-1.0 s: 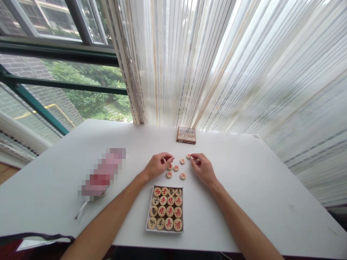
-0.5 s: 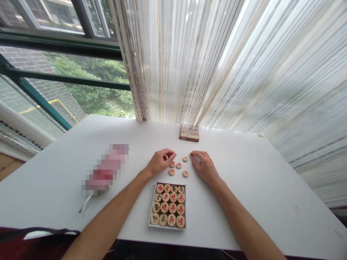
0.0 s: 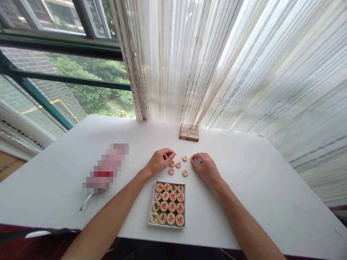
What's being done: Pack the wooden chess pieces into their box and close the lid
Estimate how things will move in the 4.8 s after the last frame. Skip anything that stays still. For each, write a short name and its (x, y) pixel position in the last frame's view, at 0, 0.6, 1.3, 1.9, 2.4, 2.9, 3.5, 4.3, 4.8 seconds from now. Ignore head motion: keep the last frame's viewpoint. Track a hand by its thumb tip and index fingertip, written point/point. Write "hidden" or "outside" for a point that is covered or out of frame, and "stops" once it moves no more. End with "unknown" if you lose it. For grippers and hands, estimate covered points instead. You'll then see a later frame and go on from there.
round wooden chess piece with red character: (191, 159) (183, 163) stops
left hand: (175, 154)/(176, 155) (183, 163)/(183, 162) (182, 164)/(183, 162) stops
right hand: (193, 160)/(191, 159) (186, 167)/(185, 161) (186, 168)/(185, 163) (186, 167)/(185, 162) (186, 168)/(185, 161) (186, 168)/(185, 163) (185, 166)/(185, 162) (184, 168)/(183, 161) (186, 166)/(183, 160)

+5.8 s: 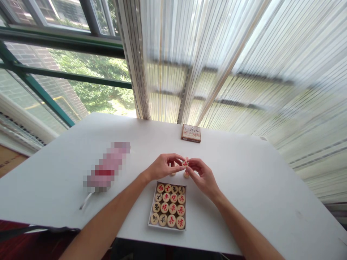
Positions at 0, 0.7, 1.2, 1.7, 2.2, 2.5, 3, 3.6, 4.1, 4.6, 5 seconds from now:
round wooden chess piece with red character: (185, 164) (185, 164) (185, 164) (183, 162) (180, 159) (179, 162) (174, 181) (164, 215) (164, 220) stops
left hand: (185, 169)/(186, 162) (185, 168)/(186, 162) (185, 168)/(185, 162) (184, 164)/(185, 161) (181, 158)/(181, 155) (183, 164)/(180, 159) (176, 186)/(177, 183) (164, 219)/(166, 218) (165, 222)/(164, 224) (171, 165)/(169, 167) (181, 149)/(180, 151)
right hand: (187, 169)/(187, 163) (186, 169)/(186, 163) (186, 169)/(185, 164) (188, 168)/(186, 161) (194, 161)/(192, 158) (197, 157)/(194, 156) stops

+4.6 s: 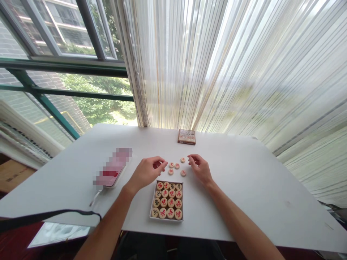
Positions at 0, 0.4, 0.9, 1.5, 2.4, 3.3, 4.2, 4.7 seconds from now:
left hand: (167, 163)/(166, 165) (177, 150)/(176, 152) (173, 154)/(173, 155) (173, 154)/(174, 156) (182, 165)/(179, 163) (181, 165)/(182, 160) stops
right hand: (190, 157)/(188, 157) (191, 157)/(189, 156) (187, 160)/(185, 159) (185, 161)/(182, 159) (183, 167)/(180, 164) (184, 165)/(182, 161) stops

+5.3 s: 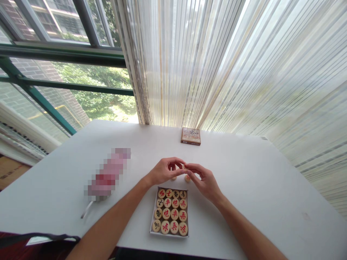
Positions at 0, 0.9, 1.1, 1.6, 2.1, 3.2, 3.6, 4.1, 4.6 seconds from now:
round wooden chess piece with red character: (185, 167) (187, 166) (188, 167) (188, 166) (186, 167) (182, 164) (175, 187) (160, 210) (154, 223)
left hand: (186, 171)/(186, 166) (186, 172)/(185, 166) (185, 171)/(185, 165) (185, 170)/(184, 165) (185, 170)/(185, 167) (186, 167)/(183, 163) (180, 191)/(180, 185) (165, 216)/(168, 207) (159, 223)/(160, 220)
right hand: (188, 172)/(185, 166) (191, 169)/(189, 165) (191, 169)/(189, 165) (189, 171)/(188, 163) (187, 173)/(186, 166) (201, 159)/(198, 158) (201, 174)/(198, 172) (207, 197)/(203, 193) (205, 198)/(201, 194)

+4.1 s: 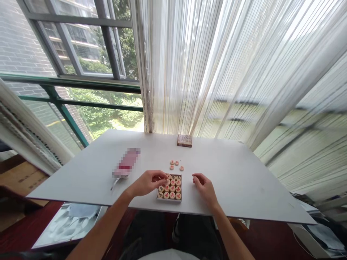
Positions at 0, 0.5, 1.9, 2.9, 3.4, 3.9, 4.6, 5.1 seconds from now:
round wooden chess piece with red character: (164, 180) (160, 189) (161, 193) stops
left hand: (167, 181)/(169, 180) (163, 188)/(164, 189) (176, 155)/(177, 156) (178, 163)/(179, 162) (180, 163)/(180, 164) (179, 166)/(180, 165) (178, 166)/(180, 166) (176, 162)/(176, 162)
right hand: (195, 176)/(192, 176) (194, 178)/(191, 177) (192, 176)/(190, 176) (182, 166)/(183, 161) (181, 169)/(181, 162) (181, 169)/(180, 164) (182, 169)/(180, 164) (184, 167)/(181, 164)

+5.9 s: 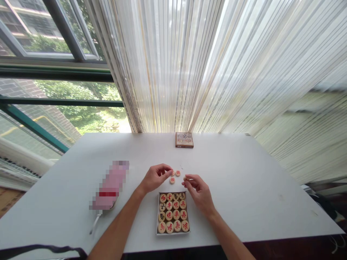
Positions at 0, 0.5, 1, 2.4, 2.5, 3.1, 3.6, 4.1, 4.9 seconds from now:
round wooden chess piece with red character: (185, 181) (185, 184) (184, 187) (186, 181) (186, 182) (185, 184) (184, 187) (184, 192) (182, 196)
left hand: (173, 172)/(173, 171) (179, 181)/(179, 178) (183, 191)/(184, 184) (172, 193)/(166, 188) (171, 198)/(162, 190) (165, 197)/(158, 189) (170, 175)/(165, 179) (171, 174)/(167, 177) (170, 174)/(168, 175)
right hand: (187, 182)/(186, 177) (186, 184)/(187, 181) (186, 184)/(187, 187) (187, 184)/(186, 178) (187, 184)/(186, 179) (186, 186)/(183, 180) (185, 186)/(182, 184) (184, 190)/(183, 189) (182, 193)/(181, 193)

